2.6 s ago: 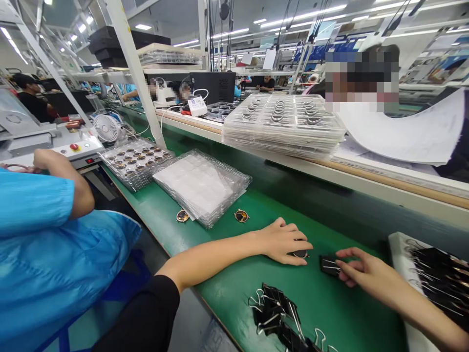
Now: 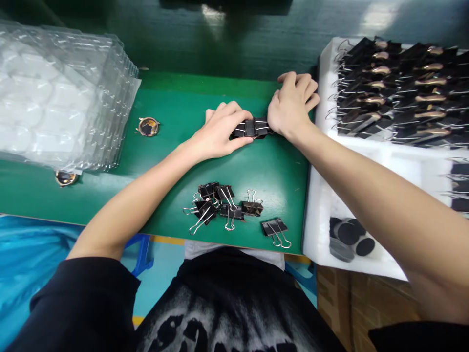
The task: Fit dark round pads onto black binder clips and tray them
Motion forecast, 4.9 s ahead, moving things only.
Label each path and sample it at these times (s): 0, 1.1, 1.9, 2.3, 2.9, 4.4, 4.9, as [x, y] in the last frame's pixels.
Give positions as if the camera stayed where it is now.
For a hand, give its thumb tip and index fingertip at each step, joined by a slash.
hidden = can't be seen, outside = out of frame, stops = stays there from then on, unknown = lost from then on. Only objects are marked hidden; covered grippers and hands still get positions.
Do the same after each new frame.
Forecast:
gold watch case with dark pad: [250, 128] [456, 183] outside outside stops
black binder clip: [239, 129] outside outside outside hidden hidden hidden
black binder clip: [261, 127] hidden hidden outside hidden hidden hidden
gold watch case: [148, 127] [148, 127] [148, 127] [148, 127] hidden [237, 133] [239, 134]
black binder clip: [251, 207] [251, 207] [251, 207] [251, 207] [257, 167] stops
left hand: [251, 140]/[251, 123] [242, 120]/[244, 117] [247, 124]/[247, 125] [237, 123]/[242, 119] [176, 130]/[173, 118] [243, 147]/[247, 117] [243, 142]/[244, 127]
right hand: [279, 94]/[277, 82] [466, 186]/[417, 175] outside unknown

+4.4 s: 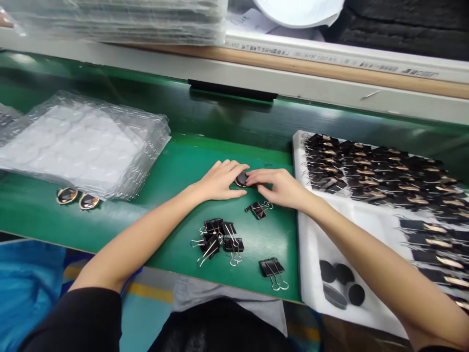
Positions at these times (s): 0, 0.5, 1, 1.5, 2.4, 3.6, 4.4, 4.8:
gold watch case: [240, 180] [242, 181] [244, 180] [243, 182] [242, 182] [252, 187] [251, 188] [243, 187]
dark round pad: [241, 178] [242, 179] [243, 179] [243, 181] [242, 182] [252, 186] [250, 187] [247, 184]
black binder clip: [257, 210] [257, 210] [264, 186] [260, 187] [259, 189] [260, 188] [259, 188] [252, 184]
left hand: [245, 191]/[248, 170] [245, 187]/[246, 176] [244, 187]/[241, 182] [243, 189]/[241, 181] [241, 187]/[240, 183] [253, 194]/[253, 187] [252, 192]/[253, 183] [241, 197]/[257, 181]
right hand: [258, 184]/[246, 189] [262, 177]/[253, 178] [265, 185]/[274, 199] [260, 170]/[270, 189] [260, 154]/[260, 158] [268, 153]/[260, 156] [273, 147]/[264, 154] [277, 281]/[288, 274]

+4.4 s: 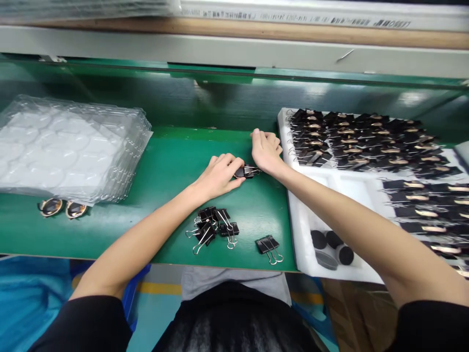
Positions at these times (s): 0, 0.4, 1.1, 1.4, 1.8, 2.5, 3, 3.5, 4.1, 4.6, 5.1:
gold watch case: [240, 172] [231, 172] [230, 166] [228, 165] [235, 170] [232, 170] [235, 169] [237, 168] [239, 168] [236, 170] [233, 168]
dark round pad: [240, 171] [236, 169] [231, 165] [229, 165] [236, 169] [233, 170] [235, 168] [238, 167] [240, 167] [238, 168] hidden
black binder clip: [249, 171] [239, 168] [226, 166] [221, 165] [226, 169] [224, 170] [225, 167] [230, 167] [230, 167] [228, 168] [226, 166]
black binder clip: [266, 244] [266, 245] [251, 177] [249, 174] [246, 170] [246, 170] [248, 170] [248, 169] [249, 170] [248, 169] [243, 170]
left hand: [242, 176]/[242, 168] [231, 183]/[245, 164] [230, 174]/[230, 161] [229, 172]/[229, 156] [232, 177]/[232, 160] [230, 179]/[229, 166] [231, 176]/[229, 165] [237, 177]/[234, 164] [237, 176]/[236, 162] [236, 175]/[235, 162] [235, 170]/[233, 160]
right hand: [257, 127]/[250, 136] [273, 256]/[282, 248] [256, 178]/[261, 179] [254, 173]/[256, 175] [251, 150]/[255, 148] [243, 129]/[244, 142] [250, 136]/[251, 139] [251, 137]/[251, 137] [250, 137]/[252, 139] [250, 138]/[250, 141] [258, 128]/[253, 135]

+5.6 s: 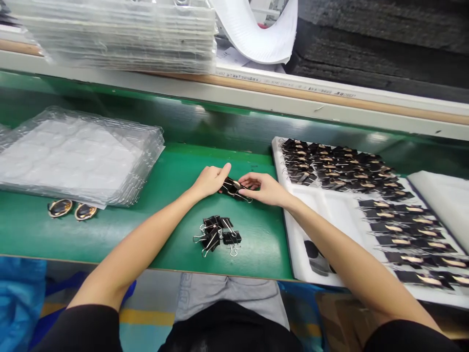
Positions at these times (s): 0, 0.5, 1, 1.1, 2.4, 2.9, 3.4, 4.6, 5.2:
gold watch case: [236, 187] [239, 185] [417, 204] [396, 199] [346, 199] stops
black binder clip: [228, 186] [230, 186] [393, 205] [378, 199] [333, 199] stops
black binder clip: [244, 193] [248, 187] [436, 209] [416, 204] [359, 200] stops
gold watch case: [86, 211] [86, 211] [86, 211] [86, 211] [86, 211] [92, 219] [188, 211] [230, 179] [230, 179]
dark round pad: hidden [350, 244] [350, 244] [350, 244] [350, 244] [295, 218] [259, 200] [228, 180] [229, 181]
black binder clip: hidden hidden hidden hidden hidden hidden [226, 227] [226, 227] [236, 208]
left hand: [232, 165]/[223, 187] [237, 175]/[230, 186] [236, 175]/[234, 179] [236, 176]/[233, 180] [233, 195]/[232, 189] [103, 216]/[80, 216] [193, 214]/[187, 206] [230, 177]/[225, 177] [231, 178]/[228, 170]
right hand: [238, 191]/[237, 186] [238, 191]/[237, 189] [408, 209]/[399, 201] [394, 204]/[387, 196] unknown

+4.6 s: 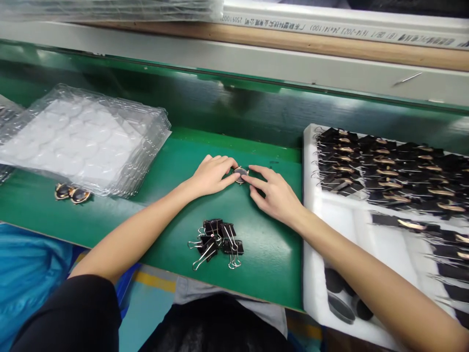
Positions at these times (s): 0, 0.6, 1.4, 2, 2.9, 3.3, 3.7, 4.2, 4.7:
dark round pad: [240, 174] [242, 175] [246, 174] [245, 175] [250, 177] [252, 177] [246, 179] [244, 177] [242, 175]
black binder clip: [229, 231] [243, 212] [252, 185] [251, 185] [257, 183] [257, 183] [249, 177] [236, 165] [229, 172]
black binder clip: [233, 247] [233, 247] [233, 247] [233, 247] [233, 247] [233, 247] [233, 247] [252, 219] [262, 194]
left hand: [241, 174]/[236, 172] [242, 176]/[239, 165] [238, 183]/[242, 167] [233, 184]/[246, 162] [240, 183]/[250, 157] [240, 184]/[251, 157] [243, 192]/[247, 162] [243, 192]/[241, 168] [235, 186]/[237, 162]
right hand: [254, 186]/[241, 178] [239, 216]/[230, 218] [265, 186]/[256, 189] [271, 149]/[265, 137] [266, 150]/[265, 145] [267, 150]/[265, 145] [271, 147]/[265, 142] [267, 217]/[258, 218] [270, 162]/[270, 153]

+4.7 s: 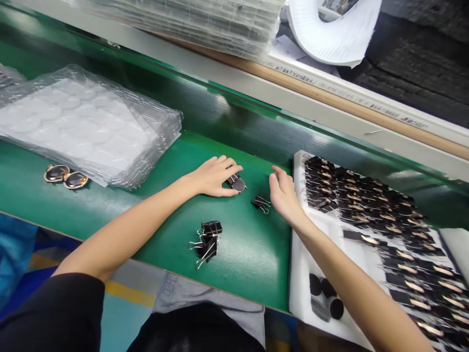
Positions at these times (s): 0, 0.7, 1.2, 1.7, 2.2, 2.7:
gold watch case: [239, 185] [244, 191] [251, 193] [253, 193] [250, 186] [443, 271]
dark round pad: [239, 184] [244, 190] [251, 192] [253, 192] hidden hidden
black binder clip: [232, 179] [236, 187] [242, 188] [245, 188] [240, 186] [401, 261]
black binder clip: [260, 202] [255, 199] [260, 198] [261, 198] [259, 191] outside
left hand: [237, 192]/[240, 171] [238, 195]/[238, 183] [243, 197]/[247, 183] [245, 197]/[251, 182] [246, 183]/[236, 188] [245, 179]/[244, 177]
right hand: [271, 175]/[270, 168] [265, 160]/[265, 160] [277, 167]/[271, 160] [277, 164]/[269, 159] [245, 196]/[245, 181] [440, 277]/[425, 265]

